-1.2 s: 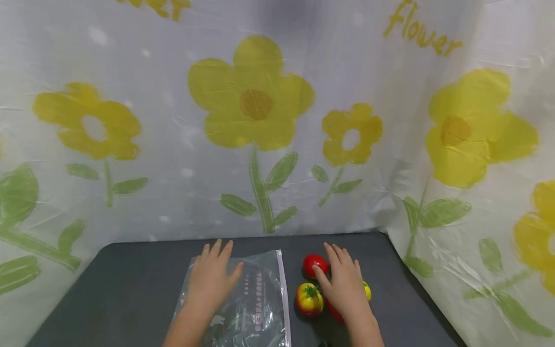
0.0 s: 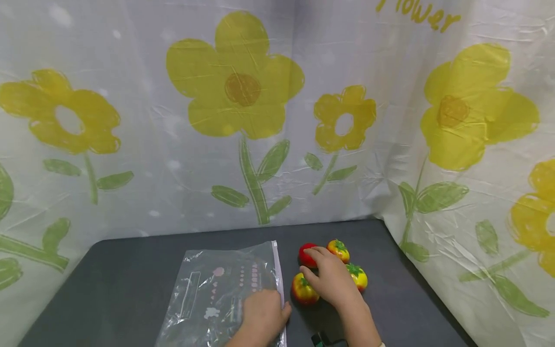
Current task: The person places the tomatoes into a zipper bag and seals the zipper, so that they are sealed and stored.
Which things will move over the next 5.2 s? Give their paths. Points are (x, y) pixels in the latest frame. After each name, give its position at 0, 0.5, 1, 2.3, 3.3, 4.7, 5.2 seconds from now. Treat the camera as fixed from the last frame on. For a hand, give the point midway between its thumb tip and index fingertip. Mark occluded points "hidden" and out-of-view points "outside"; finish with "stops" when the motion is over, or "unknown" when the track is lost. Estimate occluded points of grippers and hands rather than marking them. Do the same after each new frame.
clear plastic zipper bag: (224, 297) (221, 294) (218, 288) (221, 282) stops
yellow-red tomato: (304, 289) (304, 289) (304, 289) (304, 289) (304, 289) (296, 287) (313, 261)
left hand: (278, 306) (269, 296) (250, 281) (231, 278) (231, 277) (232, 277) (236, 278)
right hand: (298, 260) (290, 265) (271, 285) (300, 267) (306, 281) (296, 285) (310, 260)

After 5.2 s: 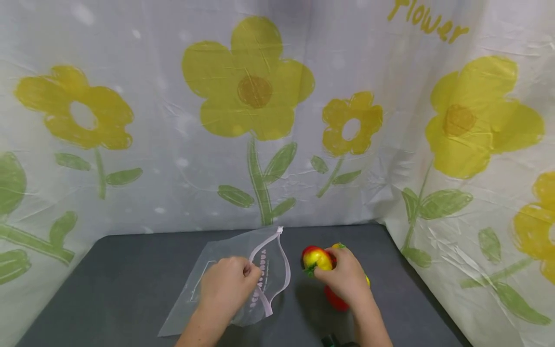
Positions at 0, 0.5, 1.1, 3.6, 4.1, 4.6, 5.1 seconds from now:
clear plastic zipper bag: (228, 280) (229, 283) (228, 285) (219, 298) stops
yellow-red tomato: (317, 262) (311, 255) (290, 262) hidden (240, 270) stops
left hand: (243, 277) (248, 279) (251, 281) (259, 290) (256, 288) (252, 286) (251, 285)
right hand: (315, 261) (308, 254) (289, 261) unknown

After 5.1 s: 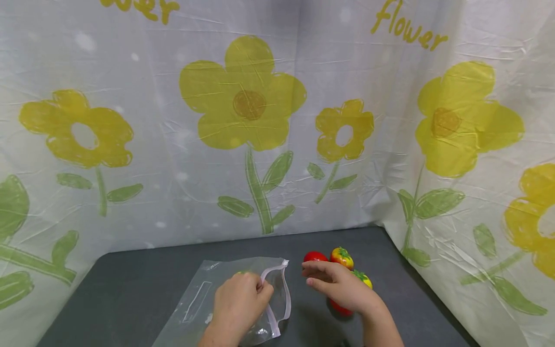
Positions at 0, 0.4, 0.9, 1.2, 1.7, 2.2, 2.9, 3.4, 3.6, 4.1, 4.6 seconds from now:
yellow tomato with green stem: (363, 281) (363, 281) (363, 281) (363, 281) (363, 281) (363, 281) (356, 284) (355, 285) (358, 283) (363, 274) (366, 265)
right hand: (299, 273) (316, 265) (336, 259) (346, 259) (359, 261) (359, 269) (361, 277) (360, 278) (363, 276) (368, 267) (369, 257)

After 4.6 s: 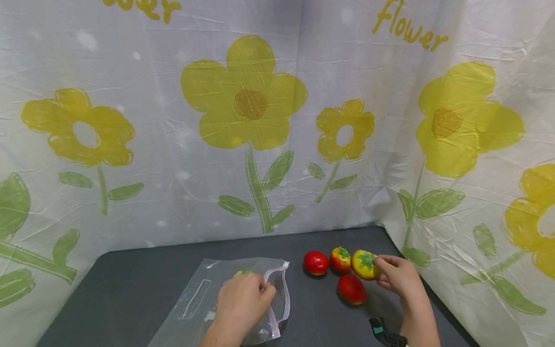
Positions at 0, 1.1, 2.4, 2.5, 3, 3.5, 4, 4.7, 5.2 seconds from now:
yellow tomato with green stem: (366, 264) (321, 269) (283, 294) (281, 296) (278, 302) hidden hidden hidden (266, 295)
right hand: (369, 257) (323, 258) (282, 282) (278, 285) (268, 293) (263, 300) (259, 301) (260, 300) (281, 285)

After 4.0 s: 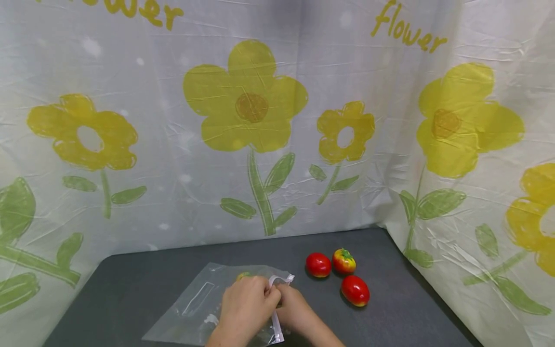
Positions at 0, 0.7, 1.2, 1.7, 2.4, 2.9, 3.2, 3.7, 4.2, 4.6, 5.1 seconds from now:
red tomato with yellow top: (355, 290) (355, 290) (355, 290) (355, 290) (353, 289) (349, 288) (347, 288) (350, 287) (358, 280) (353, 270) (337, 270)
left hand: (262, 295) (263, 293) (257, 293) (255, 291) stops
right hand: (261, 303) (263, 302) (283, 286) (338, 263) (353, 282) (345, 284) (343, 283) (345, 282) (353, 274) (348, 263) (331, 262)

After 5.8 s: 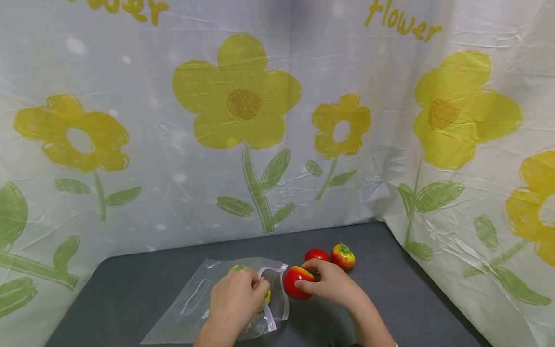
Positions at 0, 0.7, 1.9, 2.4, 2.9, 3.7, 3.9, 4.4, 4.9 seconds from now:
red tomato with yellow top: (298, 282) (280, 304) hidden hidden (259, 318) stops
left hand: (251, 289) (256, 291) (261, 294) (260, 293) (255, 291) stops
right hand: (294, 278) (273, 301) (256, 301) (258, 310) (261, 305) (294, 269) (305, 263) (331, 257) (340, 259)

